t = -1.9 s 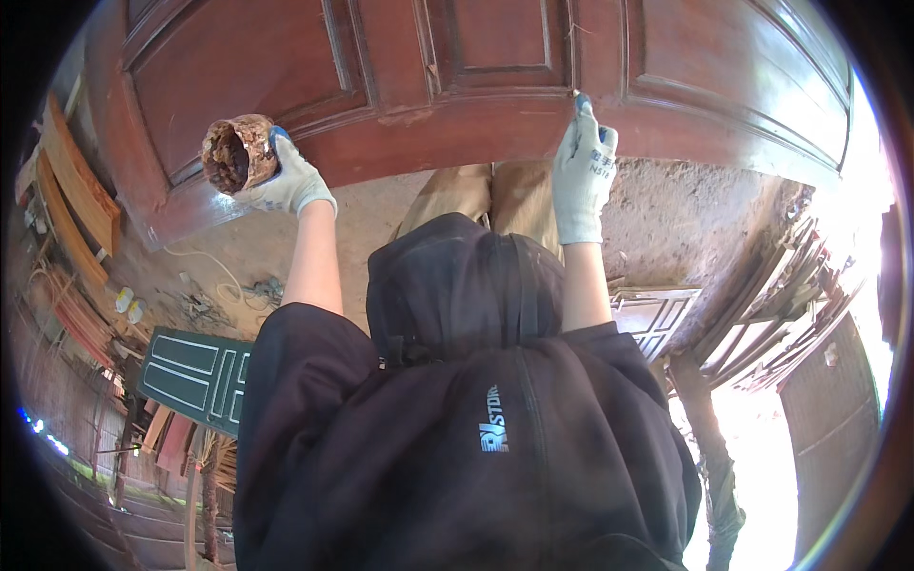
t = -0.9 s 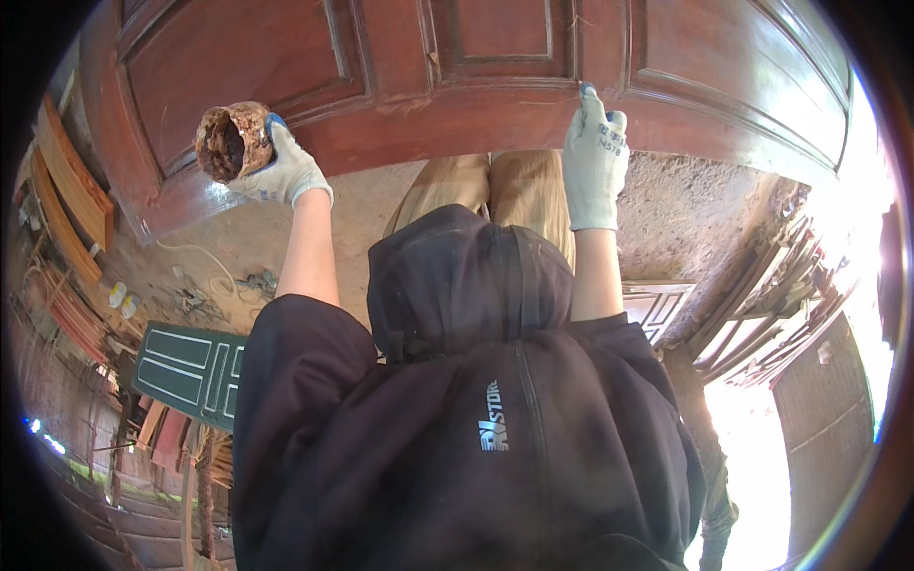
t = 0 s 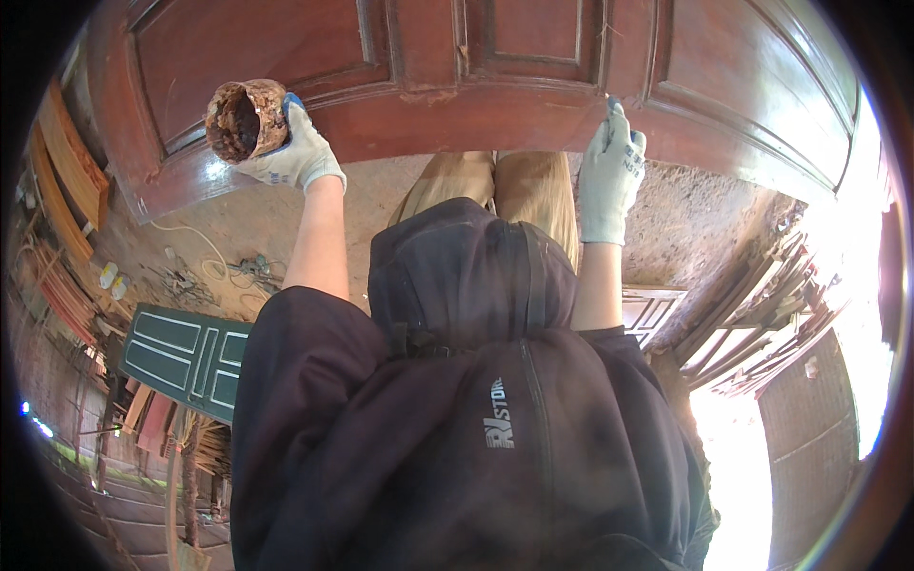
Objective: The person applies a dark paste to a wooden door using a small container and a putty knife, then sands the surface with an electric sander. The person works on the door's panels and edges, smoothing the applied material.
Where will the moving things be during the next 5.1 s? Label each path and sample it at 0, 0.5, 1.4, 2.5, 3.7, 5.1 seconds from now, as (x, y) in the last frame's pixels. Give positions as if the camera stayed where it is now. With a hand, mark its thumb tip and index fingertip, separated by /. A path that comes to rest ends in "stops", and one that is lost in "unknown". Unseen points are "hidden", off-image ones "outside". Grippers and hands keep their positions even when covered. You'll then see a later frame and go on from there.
small paste-crusted container: (246, 120) (244, 119) (244, 117) (242, 114) (744, 148) (692, 170)
small putty knife: (610, 98) (598, 99) (599, 97) (657, 100) hidden hidden
left hand: (294, 99)/(231, 146) (291, 100)/(231, 145) (290, 97)/(231, 143) (290, 93)/(227, 142) (726, 156)/(765, 156) (697, 174)/(697, 170)
right hand: (602, 125)/(612, 103) (598, 122)/(605, 101) (594, 129)/(599, 106) (657, 127)/(661, 102) (769, 174)/(777, 159) (723, 172)/(722, 156)

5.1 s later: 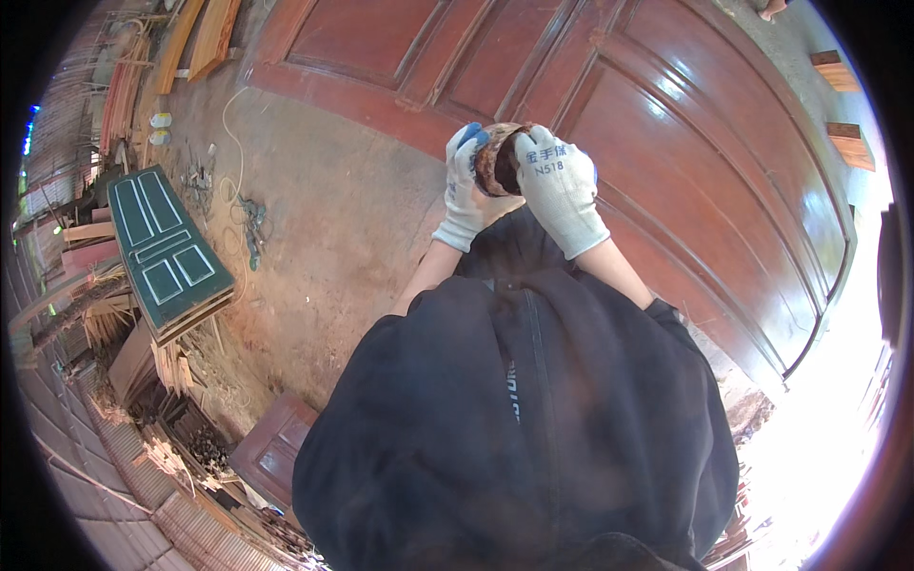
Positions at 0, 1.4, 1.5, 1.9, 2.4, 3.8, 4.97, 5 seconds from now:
small paste-crusted container: (501, 158) (491, 163) (470, 167) (448, 188) (448, 191) (451, 187) (467, 195) (464, 189)
small putty knife: hidden (578, 177) (592, 162) (544, 164) (548, 164) (548, 159) (511, 203) (516, 199)
left hand: (528, 187)/(481, 134) (507, 191)/(461, 145) (487, 194)/(440, 156) (470, 213)/(419, 180) (467, 215)/(418, 180) (470, 214)/(420, 176) (478, 216)/(434, 172) (478, 214)/(433, 171)
right hand: (524, 160)/(525, 150) (585, 178)/(577, 172) (598, 181)/(592, 167) (559, 180)/(551, 162) (564, 182)/(553, 163) (556, 179)/(553, 162) (522, 202)/(517, 210) (530, 201)/(524, 209)

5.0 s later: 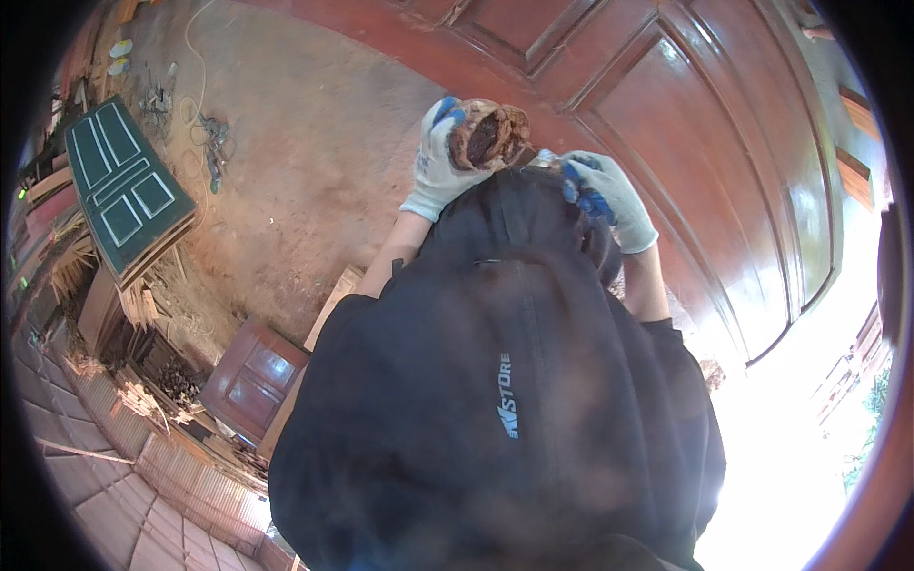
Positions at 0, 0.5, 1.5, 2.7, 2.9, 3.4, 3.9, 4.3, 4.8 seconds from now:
small putty knife: (547, 157) (586, 119) (571, 116) (581, 120) (581, 113) (582, 122) (581, 121) (585, 117) (581, 110)
right hand: (565, 165)/(554, 169) (596, 130)/(594, 115) (577, 134)/(578, 117) (594, 145)/(581, 121) (594, 138)/(583, 113) (591, 144)/(582, 122) (592, 138)/(582, 120) (596, 135)/(591, 118) (586, 125)/(589, 117)

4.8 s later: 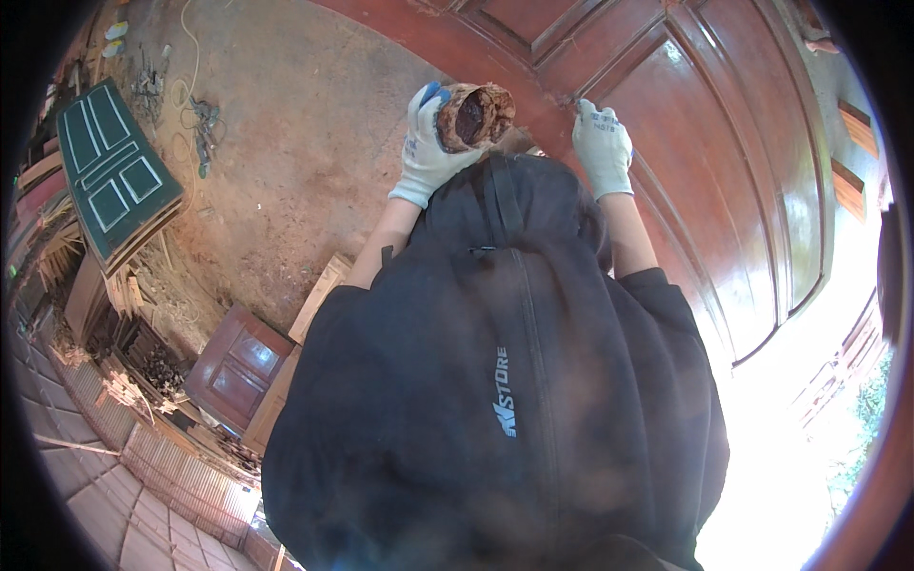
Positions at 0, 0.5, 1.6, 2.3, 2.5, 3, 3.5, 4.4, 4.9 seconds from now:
small paste-crusted container: (476, 117) (473, 115) (473, 121) (478, 120) (479, 117) (493, 126) (574, 29) (587, 2) (587, 2)
small putty knife: (578, 103) (579, 109) (580, 110) (596, 129) (619, 164) (623, 177) (637, 133) (658, 26) (664, 35)
left hand: (488, 147)/(443, 93) (487, 145)/(442, 93) (488, 149)/(443, 97) (488, 147)/(443, 93) (490, 143)/(444, 91) (503, 156)/(453, 104) (561, 66)/(540, 2) outside outside
right hand: (583, 117)/(586, 110) (583, 123)/(586, 111) (584, 117)/(586, 114) (610, 136)/(604, 129) (625, 173)/(619, 167) (629, 188)/(618, 179) (641, 143)/(633, 133) (646, 39)/(662, 30) (650, 45)/(666, 37)

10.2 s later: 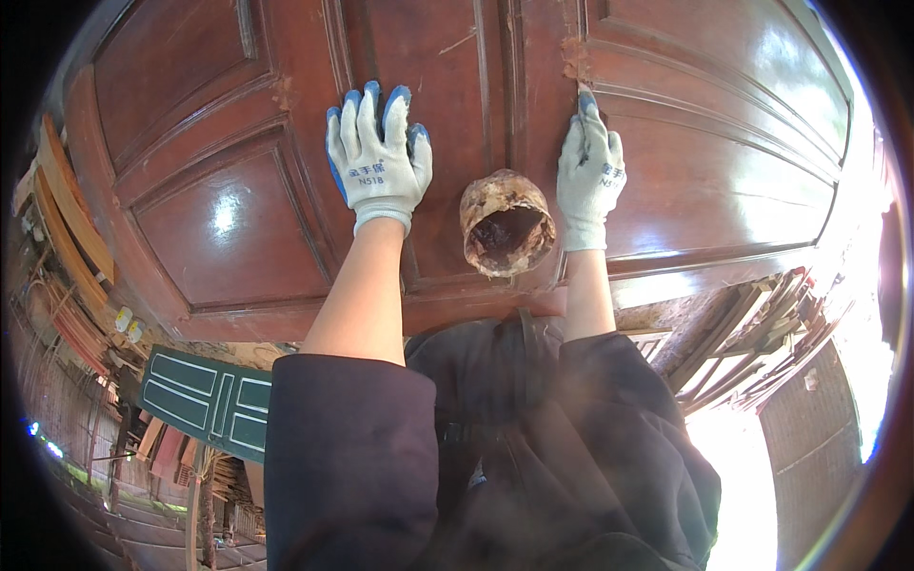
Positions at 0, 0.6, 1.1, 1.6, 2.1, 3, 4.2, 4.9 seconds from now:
small putty knife: (584, 90) (588, 91) (587, 90) (593, 89) (590, 93) (611, 94) (600, 107) (590, 92)
right hand: (576, 124)/(583, 97) (586, 124)/(595, 96) (586, 124)/(596, 99) (595, 116)/(600, 96) (599, 120)/(600, 98) (614, 119)/(617, 98) (598, 137)/(605, 111) (601, 124)/(601, 103)

